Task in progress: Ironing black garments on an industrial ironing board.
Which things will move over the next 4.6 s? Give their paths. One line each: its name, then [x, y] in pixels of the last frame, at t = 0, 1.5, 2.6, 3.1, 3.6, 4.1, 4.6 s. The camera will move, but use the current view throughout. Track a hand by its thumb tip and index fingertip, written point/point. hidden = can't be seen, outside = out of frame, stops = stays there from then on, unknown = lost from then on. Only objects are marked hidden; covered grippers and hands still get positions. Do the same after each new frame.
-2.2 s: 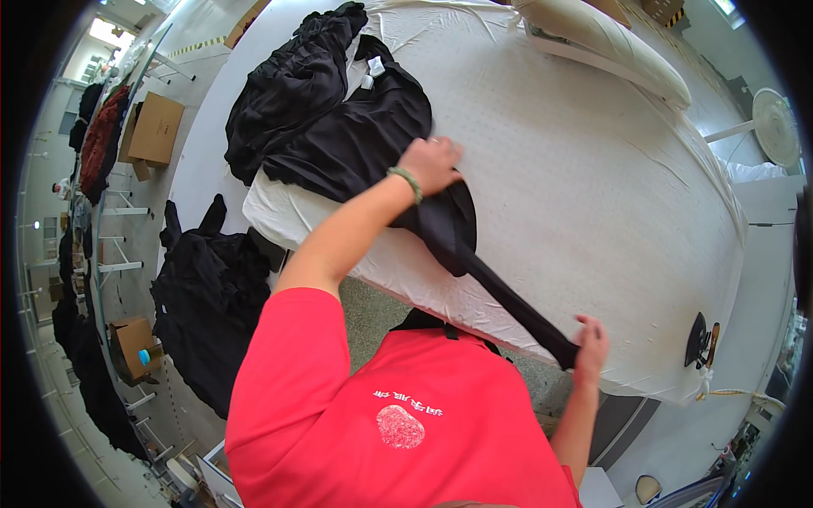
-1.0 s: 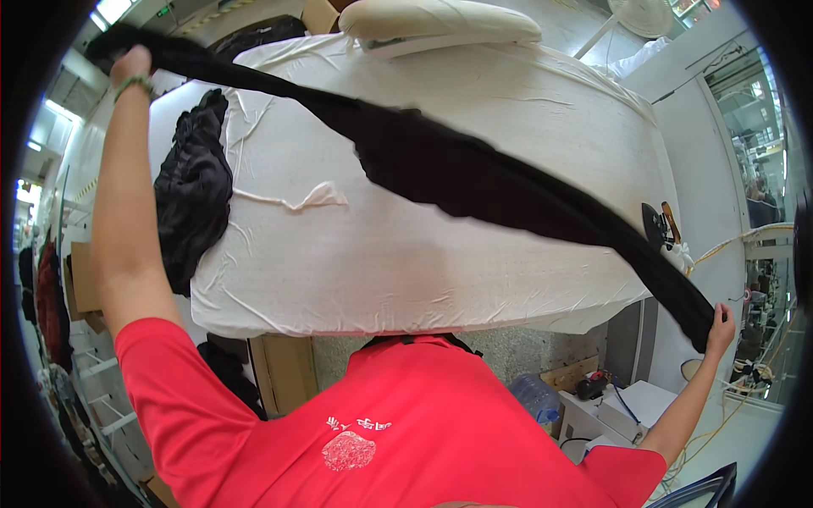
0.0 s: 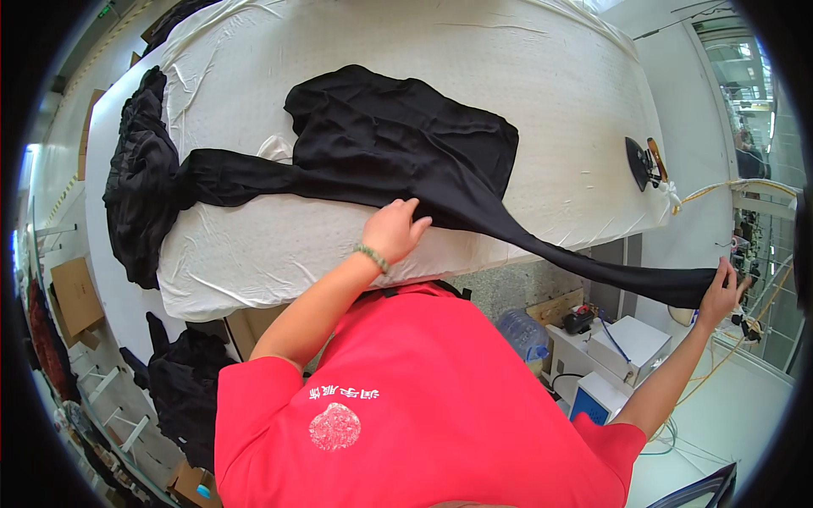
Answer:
black long-sleeved blouse: [404, 152] [550, 193] [417, 139] [439, 142] [493, 143] [499, 161] [588, 190]
left hand: [422, 217]/[421, 202] [623, 221]/[614, 223] [385, 227]/[372, 232] [397, 203]/[390, 200] [363, 204]/[361, 208] [427, 226]/[416, 225] [548, 206]/[532, 191]
right hand: [725, 263]/[724, 262] [699, 186]/[696, 181] [613, 168]/[617, 169] [602, 184]/[601, 182] [653, 153]/[645, 143] [609, 186]/[601, 172] [665, 181]/[657, 175]

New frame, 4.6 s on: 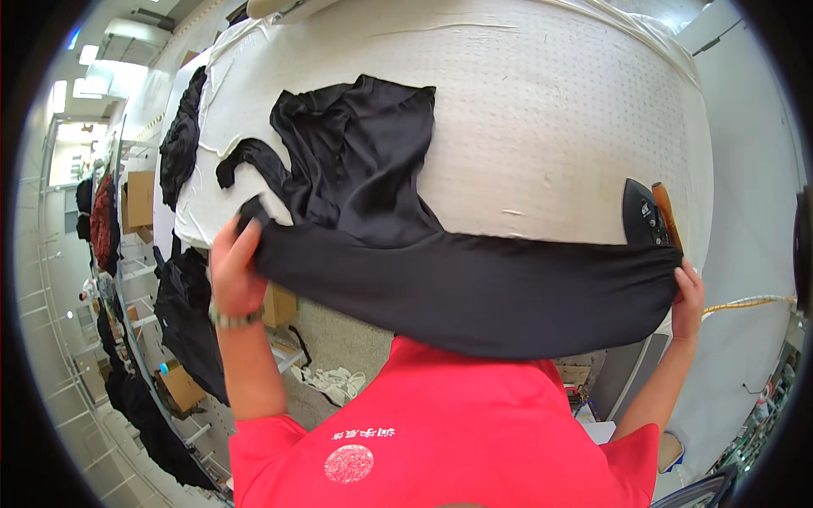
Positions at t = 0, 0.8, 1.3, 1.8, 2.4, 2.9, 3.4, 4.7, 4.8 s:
black long-sleeved blouse: [381, 222] [354, 167] [350, 179] [350, 153] [346, 139] [336, 151] [362, 187] [376, 215] [376, 217]
steam iron with wooden handle: [648, 216] [648, 216] [648, 216] [648, 216] [648, 216] [648, 216] [648, 216] [546, 198] [547, 200]
left hand: [257, 221]/[268, 207] [293, 217]/[289, 223] [291, 235]/[284, 236] [398, 189]/[404, 180] [391, 178]/[384, 173] [392, 174]/[391, 170] [547, 262]/[559, 242] [580, 262]/[588, 238] [569, 261]/[578, 242]
right hand: [672, 261]/[667, 249] [601, 254]/[611, 243] [590, 270]/[595, 266] [580, 251]/[583, 249] [590, 237]/[594, 238] [593, 230]/[597, 230] [588, 227]/[593, 227] [563, 190]/[550, 169] [565, 193]/[553, 173]

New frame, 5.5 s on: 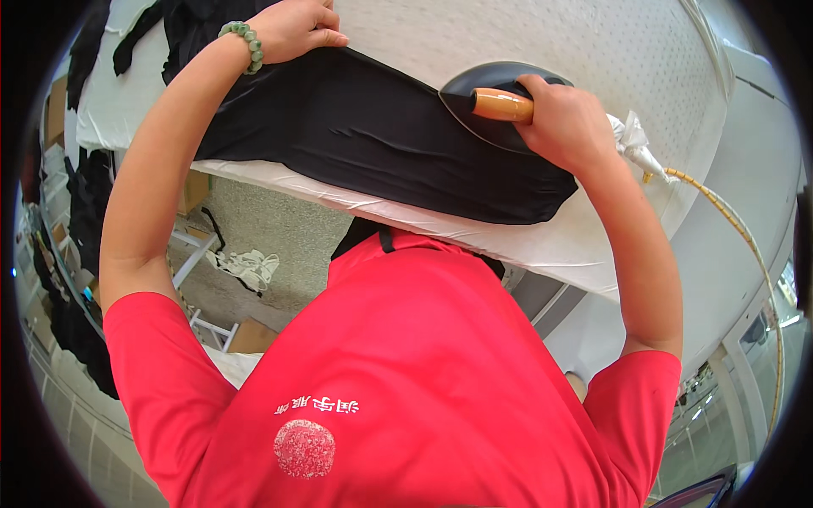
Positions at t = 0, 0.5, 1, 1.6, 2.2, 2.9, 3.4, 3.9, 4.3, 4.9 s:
black long-sleeved blouse: [286, 89] [250, 39] [282, 68] [269, 79] [263, 78] [281, 81] [254, 80] [283, 96] [280, 100] [280, 49]
steam iron with wooden handle: [500, 107] [499, 100] [501, 94] [415, 43] [485, 48] [392, 88] [595, 81] [439, 93] [579, 64] [618, 111]
left hand: [344, 46]/[335, 39] [363, 37]/[367, 26] [428, 89]/[368, 44] [399, 93]/[341, 32] [368, 84]/[340, 37] [360, 173]/[358, 153] [335, 98]/[341, 82] [323, 38]/[314, 33] [321, 35]/[315, 34] [382, 104]/[394, 95]
right hand: [525, 114]/[528, 87] [521, 108]/[525, 76] [522, 99]/[526, 65] [436, 44]/[452, 26] [496, 39]/[513, 21] [408, 84]/[429, 56] [603, 70]/[617, 72] [465, 112]/[465, 85] [590, 49]/[604, 41] [554, 200]/[571, 197]

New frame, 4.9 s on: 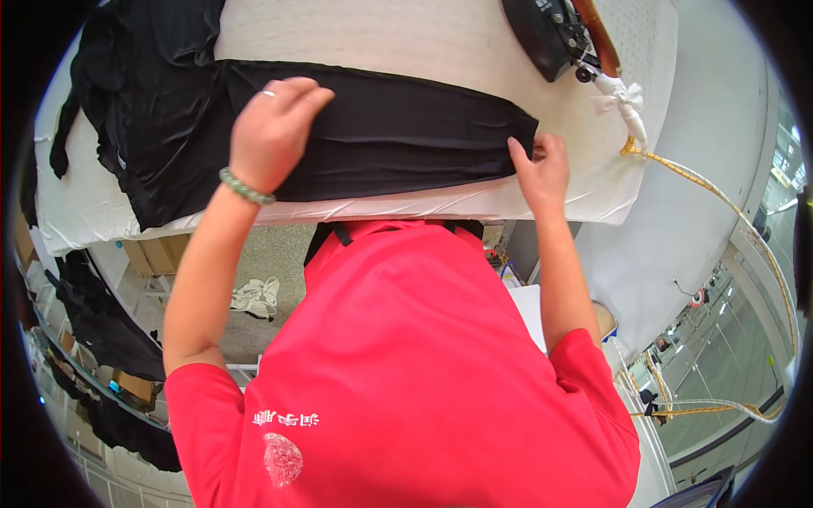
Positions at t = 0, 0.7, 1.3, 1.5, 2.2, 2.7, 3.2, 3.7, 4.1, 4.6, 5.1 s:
black long-sleeved blouse: [197, 89] [241, 145] [243, 158] [251, 129] [297, 109] [291, 161] [290, 206] [292, 202] [292, 202] [304, 170] [284, 172]
steam iron with wooden handle: [556, 30] [556, 30] [556, 30] [556, 30] [556, 30] [556, 30] [545, 26] [530, 47] [492, 141] [484, 168] [483, 148]
left hand: [312, 103]/[320, 90] [475, 167]/[481, 130] [383, 99]/[385, 84] [386, 74]/[387, 65] [475, 143]/[495, 108] [473, 162]/[482, 123] [460, 196]/[465, 178] [333, 188]/[324, 181] [332, 178]/[339, 185] [359, 181]/[364, 204] [346, 195]/[349, 220]
right hand: [520, 140]/[536, 132] [521, 143]/[535, 111] [506, 120]/[515, 109] [503, 120]/[513, 110] [518, 151]/[531, 112] [491, 166]/[497, 134] [543, 47]/[574, 9] [540, 43]/[549, 27] [524, 135]/[499, 107] [512, 173]/[511, 154] [525, 146]/[520, 136]

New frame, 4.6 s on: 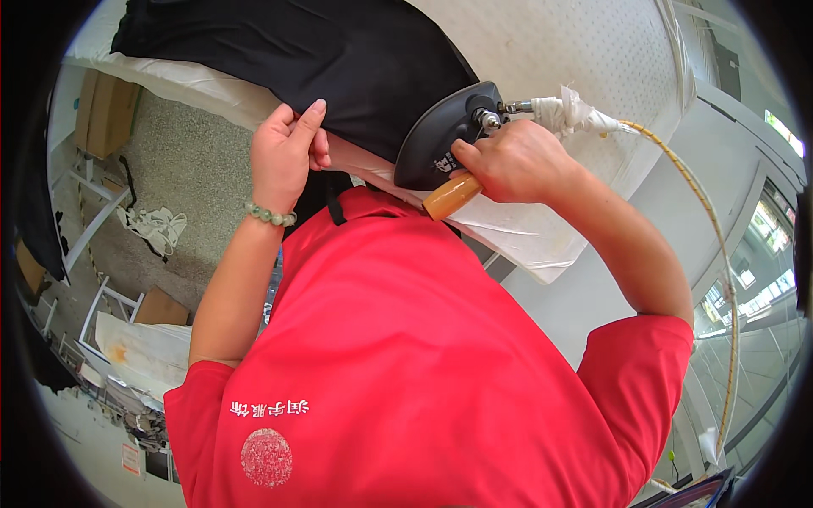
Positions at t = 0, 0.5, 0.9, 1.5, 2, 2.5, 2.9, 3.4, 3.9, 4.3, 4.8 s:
black long-sleeved blouse: [292, 32] [268, 38] [278, 24] outside outside outside outside [321, 1] outside [321, 2] [316, 15]
steam iron with wooden handle: [447, 146] [455, 123] [520, 76] [596, 124] [596, 124] [596, 124] [596, 124] [596, 124] [596, 124] [596, 124] [556, 126]
left hand: [322, 102]/[312, 130] [300, 110]/[289, 139] [294, 117]/[284, 147] [148, 58]/[143, 56] unknown
right hand: [469, 171]/[476, 153] [493, 151]/[493, 140] [537, 84]/[554, 79] [517, 158]/[534, 149] [550, 145]/[546, 140] [678, 172]/[671, 191] [566, 201]/[568, 213] [545, 186]/[552, 195] [266, 29]/outside [555, 58]/[601, 59] [572, 134]/[589, 137]

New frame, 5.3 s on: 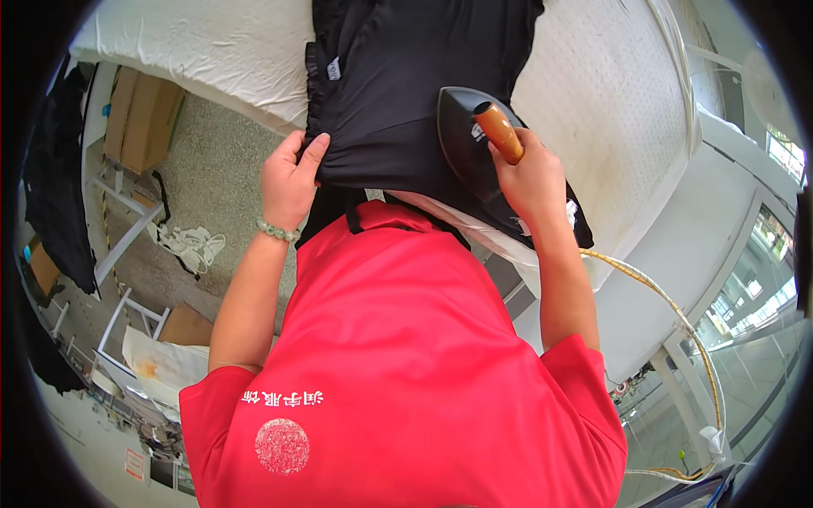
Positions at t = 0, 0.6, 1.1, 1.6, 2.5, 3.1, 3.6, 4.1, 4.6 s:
black long-sleeved blouse: [426, 76] [423, 78] [440, 48] outside [435, 27] outside outside outside outside
steam iron with wooden handle: [480, 140] [477, 135] [624, 159] [621, 169] [624, 171] stops
left hand: [323, 138]/[321, 156] [313, 169]/[308, 179] [160, 174]/[161, 167] [378, 68]/[359, 53] outside outside [350, 22]/outside outside outside
right hand: [491, 148]/[509, 134] [498, 146]/[518, 142] [632, 162]/[633, 174] [632, 163]/[641, 167] outside [623, 227]/[632, 209] [605, 278]/[611, 263] [617, 247]/[623, 235] [593, 228]/[600, 218]

